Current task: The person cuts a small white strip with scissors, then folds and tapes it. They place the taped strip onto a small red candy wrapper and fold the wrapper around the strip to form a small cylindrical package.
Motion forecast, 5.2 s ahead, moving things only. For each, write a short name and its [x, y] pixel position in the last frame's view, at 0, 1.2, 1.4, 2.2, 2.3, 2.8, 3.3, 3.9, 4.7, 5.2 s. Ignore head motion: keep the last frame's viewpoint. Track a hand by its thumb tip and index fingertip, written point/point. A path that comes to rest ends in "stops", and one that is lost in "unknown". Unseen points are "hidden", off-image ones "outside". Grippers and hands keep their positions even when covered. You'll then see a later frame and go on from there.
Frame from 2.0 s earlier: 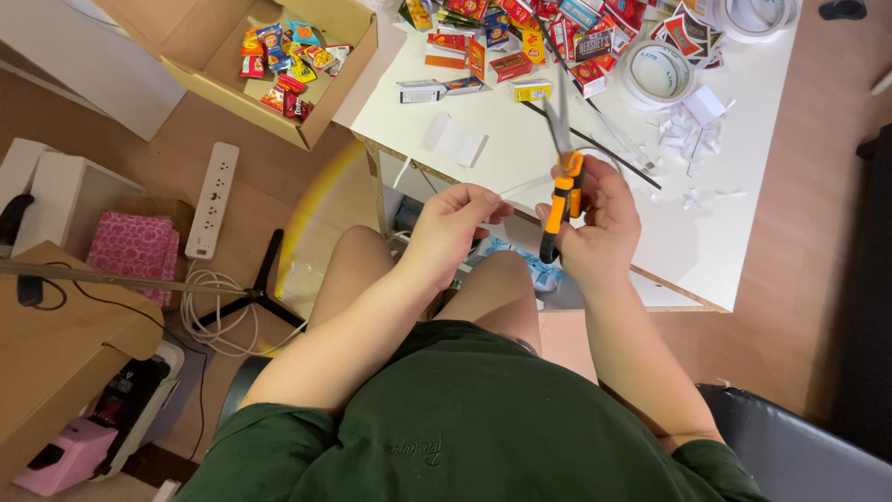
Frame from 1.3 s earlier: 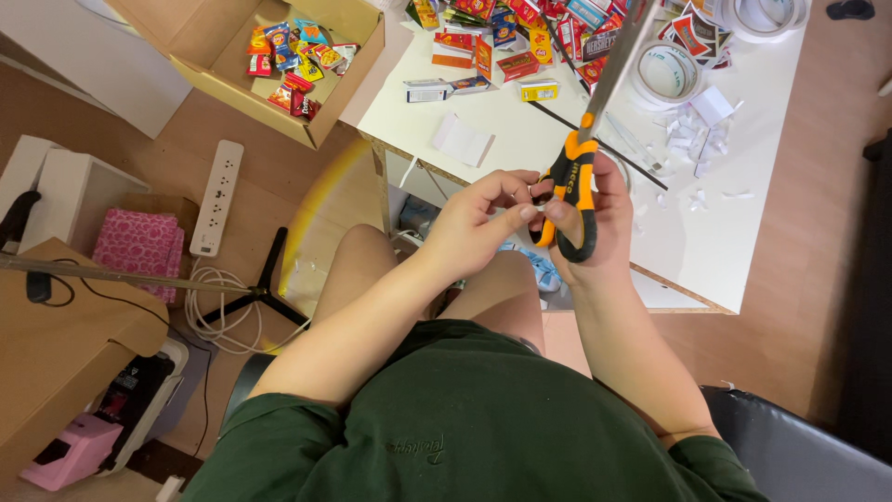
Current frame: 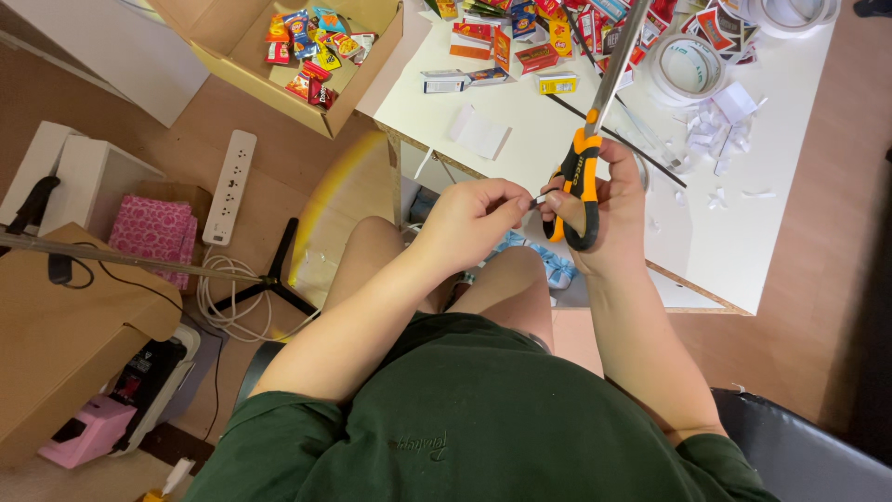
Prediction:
orange and black scissors: [590, 139] [587, 147] [593, 150] [595, 147] [593, 144] [545, 241] [536, 244] [537, 247] [548, 239] [561, 234]
long thin black and white strip: [531, 204] [519, 213] [519, 215] [523, 196] [520, 191] [510, 141] [510, 151] [507, 155] [484, 97] [422, 80]
short black and white taped strip: [541, 199] [538, 211] [539, 211] [540, 199] [537, 194] [524, 138] [526, 152] [527, 155] [513, 139] [513, 139]
left hand: [518, 204]/[528, 209] [524, 215]/[528, 215] [531, 216]/[532, 207] [516, 202]/[518, 211] [513, 198]/[517, 209] [499, 150]/[505, 158] [502, 159]/[506, 167] [502, 163]/[505, 171] [467, 105]/[482, 97] [490, 100]/[501, 79]
right hand: [548, 193]/[588, 149] [537, 202]/[584, 152] [543, 198]/[594, 150] [546, 193]/[593, 151] [547, 189]/[592, 151] [546, 287]/[537, 251] [540, 284]/[533, 254] [542, 285]/[534, 254] [547, 274]/[537, 258] [556, 271]/[549, 249]

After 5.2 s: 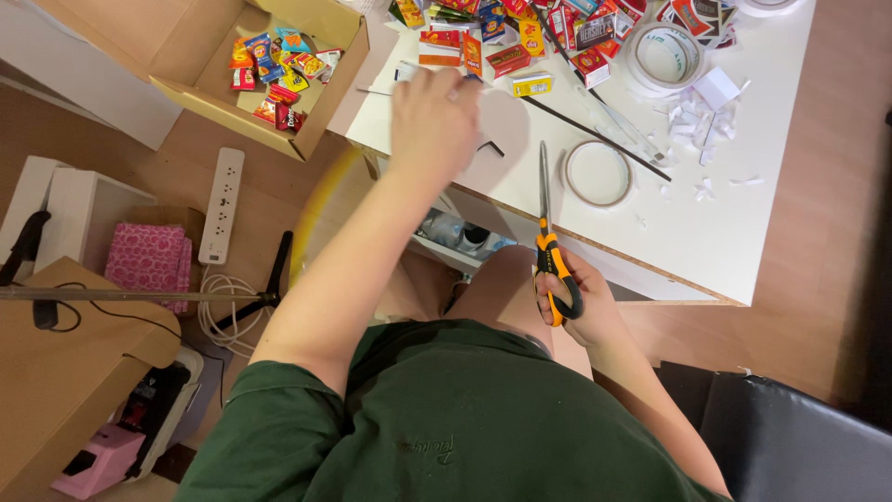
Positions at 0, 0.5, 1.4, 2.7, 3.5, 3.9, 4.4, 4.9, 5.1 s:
orange and black scissors: [546, 237] [548, 240] [516, 263] [472, 312] [490, 301] [578, 212] [570, 169] stops
long thin black and white strip: [390, 95] [412, 97] stops
short black and white taped strip: [491, 145] [524, 126] [455, 191] [380, 258] [390, 250] [484, 201] [507, 197] [545, 202] [545, 191]
short white taped strip: hidden hidden hidden hidden hidden hidden [502, 198] [526, 204] [523, 199]
left hand: [464, 108]/[474, 85] [516, 123]/[517, 122] [454, 194]/[461, 179] [383, 274]/[394, 238] [392, 265]/[405, 233] [487, 213]/[495, 194] [498, 209]/[490, 168] [525, 215]/[520, 162] [520, 193]/[531, 174]
right hand: [544, 276]/[537, 252] [550, 277]/[538, 251] [510, 314]/[512, 264] [501, 359]/[465, 309] [518, 345]/[493, 292] [587, 265]/[586, 205] [585, 224]/[585, 174] [542, 202]/[538, 193] [562, 192]/[559, 185]

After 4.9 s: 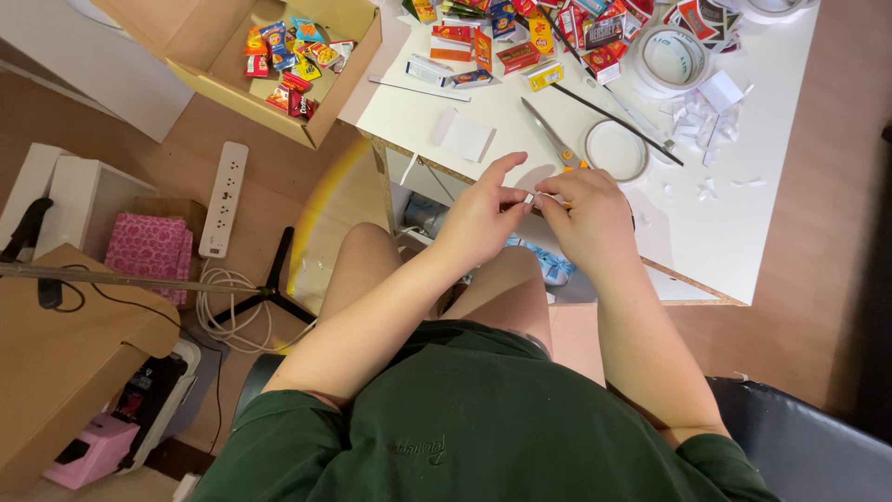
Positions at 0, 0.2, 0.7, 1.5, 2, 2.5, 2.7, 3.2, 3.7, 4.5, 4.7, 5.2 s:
short black and white taped strip: [546, 198] [547, 187] [542, 218] [473, 257] [467, 271] [475, 275] [476, 272] [482, 271] [487, 267] [492, 270] stops
short white taped strip: [528, 199] [525, 194] [518, 181] stops
left hand: [527, 210]/[523, 158] [522, 190]/[533, 171] [527, 214]/[535, 219] [473, 261]/[476, 253] [468, 277]/[472, 269] [476, 283]/[480, 273] [473, 281]/[476, 272] [481, 281]/[480, 268] [488, 282]/[487, 268] [485, 282]/[484, 262] [479, 281]/[484, 270] [479, 290]/[487, 287]
right hand: [544, 198]/[540, 190] [564, 190]/[560, 182] [556, 214]/[550, 210] [472, 265]/[470, 265] [467, 274]/[464, 277] [480, 275]/[476, 279] [479, 276]/[475, 276] [480, 276]/[481, 264] [487, 272]/[489, 264] [503, 269]/[502, 270] [500, 275]/[500, 276] [500, 281]/[505, 280]

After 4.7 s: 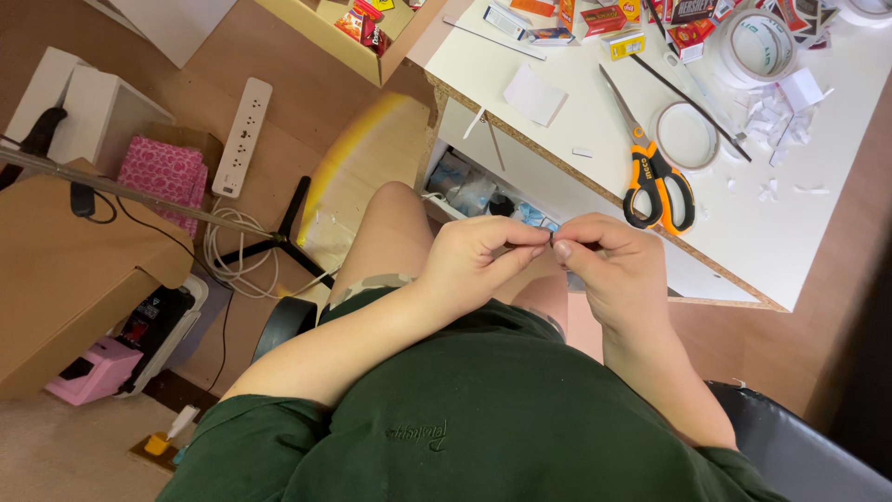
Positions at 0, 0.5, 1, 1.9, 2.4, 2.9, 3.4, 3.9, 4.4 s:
short black and white taped strip: [552, 238] [553, 244] [552, 251] [541, 251] [539, 245] [529, 237] [508, 220] [515, 210] [521, 223]
left hand: [538, 246]/[545, 235] [538, 255]/[548, 254] [540, 263]/[550, 265] [537, 254]/[543, 240] [536, 241]/[539, 224] [529, 232]/[531, 214] [500, 211]/[501, 204] [505, 210]/[497, 203] [516, 225]/[511, 217]
right hand: [556, 244]/[557, 245] [553, 251]/[559, 250] [552, 258]/[559, 260] [552, 252]/[556, 261] [554, 251]/[560, 256] [539, 245]/[538, 242] [580, 204]/[586, 187] [525, 223]/[538, 192] [529, 222]/[541, 210]

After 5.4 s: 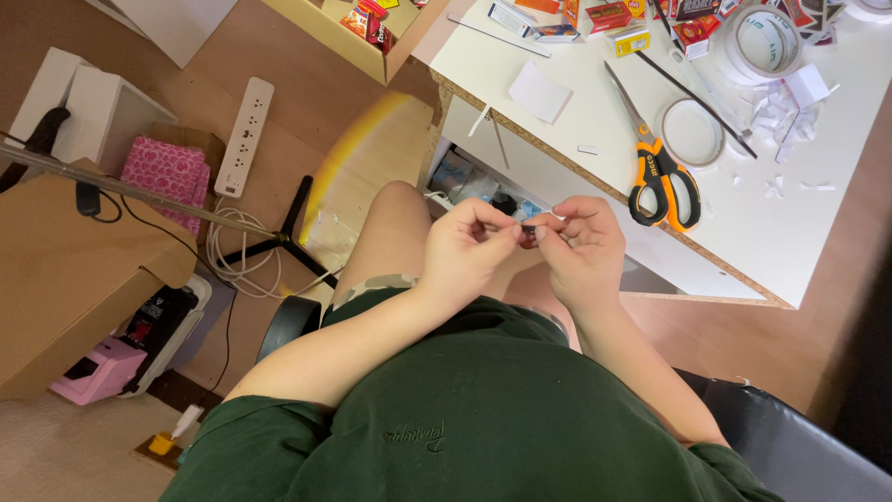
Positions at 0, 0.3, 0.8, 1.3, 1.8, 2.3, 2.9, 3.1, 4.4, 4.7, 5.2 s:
short black and white taped strip: [528, 230] [516, 221] [536, 236] [536, 254] [539, 267] [533, 258] [500, 230] [491, 232] [526, 233] [525, 239] [531, 245]
short white taped strip: [587, 149] [587, 149] [587, 149] [587, 149] [587, 149] [587, 149] [587, 149] [581, 158] [533, 236] [533, 242] [535, 247]
left hand: [524, 229]/[517, 222] [505, 216]/[501, 209] [537, 237]/[539, 225] [532, 238]/[540, 238] [535, 256]/[540, 235] [533, 245]/[534, 228] [497, 218]/[495, 210] [492, 217]/[490, 208] [525, 220]/[526, 217] [522, 228]/[523, 223] [526, 239]/[525, 233]
right hand: [535, 227]/[556, 210] [542, 227]/[563, 204] [536, 233]/[567, 207] [559, 234]/[566, 218] [550, 260]/[552, 249] [540, 247]/[541, 241] [581, 167]/[596, 126] [578, 164]/[584, 134] [535, 240]/[536, 235] [535, 242]/[535, 245] [539, 248]/[537, 257]

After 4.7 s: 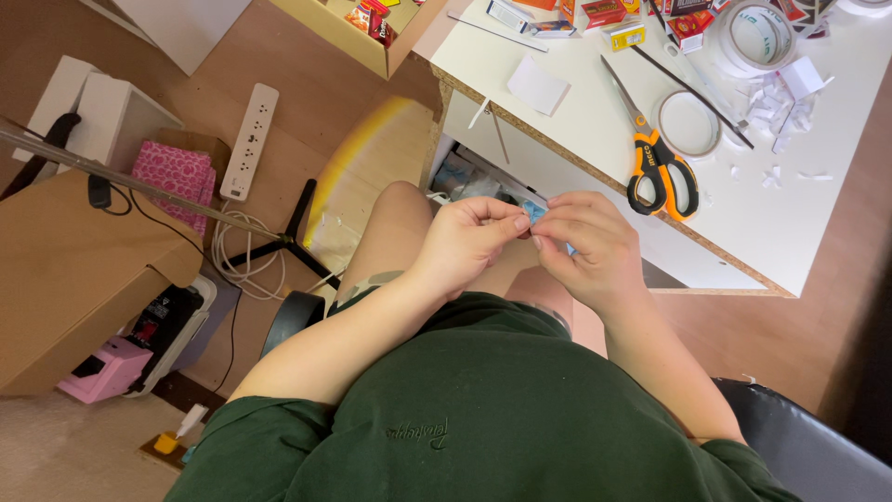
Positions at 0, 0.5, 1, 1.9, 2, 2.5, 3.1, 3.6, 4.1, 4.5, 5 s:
short white taped strip: [532, 229] [535, 235] [533, 237] [529, 239] [530, 240] [530, 246] [533, 232] [538, 247] [552, 234] [533, 239] [521, 233]
left hand: [522, 217]/[523, 212] [526, 228]/[525, 223] [524, 228]/[523, 222] [525, 231]/[525, 222] [526, 230]/[527, 221] [526, 232]/[526, 224] [528, 236]/[529, 227] [532, 245]/[537, 223] [516, 238]/[519, 225] [517, 237]/[520, 238] [513, 237]/[514, 245]
right hand: [534, 230]/[535, 232] [539, 235]/[537, 244] [535, 239]/[538, 245] [531, 238]/[537, 246] [534, 238]/[538, 248] [534, 246]/[533, 247] [529, 239]/[539, 248] [538, 244]/[544, 254] [562, 230]/[555, 231] [539, 239]/[539, 236] [518, 242]/[515, 218]

